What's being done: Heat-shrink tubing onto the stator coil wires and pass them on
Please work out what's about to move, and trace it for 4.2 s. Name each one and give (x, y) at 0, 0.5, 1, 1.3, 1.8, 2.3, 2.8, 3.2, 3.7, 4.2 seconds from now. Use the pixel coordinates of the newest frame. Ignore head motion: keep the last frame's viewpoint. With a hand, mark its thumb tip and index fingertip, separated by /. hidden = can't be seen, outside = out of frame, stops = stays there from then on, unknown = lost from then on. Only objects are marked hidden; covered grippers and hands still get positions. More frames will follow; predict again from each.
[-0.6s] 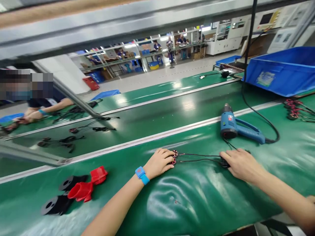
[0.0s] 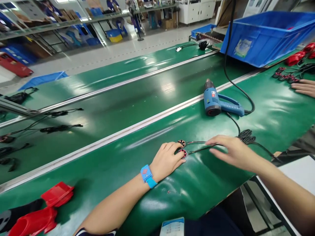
left hand: (185, 161)/(183, 156) (184, 159)/(181, 156) (185, 159)/(181, 156) (186, 162)/(181, 158) (187, 146)/(185, 146) (188, 144)/(187, 147) (182, 148)/(180, 146) stops
right hand: (214, 149)/(208, 145) (196, 153)/(196, 154) (192, 150)/(192, 154) (195, 154)/(194, 150) (196, 141)/(195, 142) (195, 142)/(195, 143) (191, 141)/(190, 143) (190, 141)/(189, 142) (192, 142)/(190, 140) (192, 142)/(188, 144)

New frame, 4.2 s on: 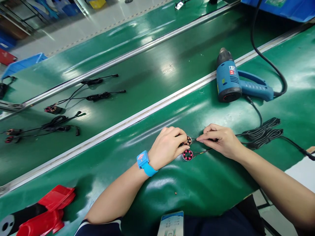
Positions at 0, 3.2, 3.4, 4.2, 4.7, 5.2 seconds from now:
pair of stator coils with black cables: (81, 94) (120, 73) (125, 80) (161, 110) (170, 109) (198, 114)
left hand: (190, 147)/(187, 145) (103, 89)/(101, 88) (126, 102)/(125, 101) (167, 83)/(149, 81) (186, 86)/(185, 76) (223, 100)/(223, 57)
right hand: (201, 139)/(197, 140) (206, 133)/(205, 133) (206, 132)/(205, 134) (208, 131)/(208, 133) (215, 122)/(213, 116) (255, 87)/(242, 86)

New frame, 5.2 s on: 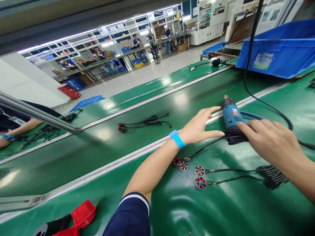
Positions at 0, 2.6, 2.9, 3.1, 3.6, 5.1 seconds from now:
pair of stator coils with black cables: (209, 145) (226, 163) stops
pair of stator coils with black cables: (144, 123) (163, 117) (158, 132) (157, 142) (158, 142) (186, 151)
left hand: (226, 137)/(223, 110) (144, 129)/(141, 126) (147, 155)/(144, 152) (151, 170)/(146, 166) (144, 162)/(142, 152) (157, 156)/(163, 151)

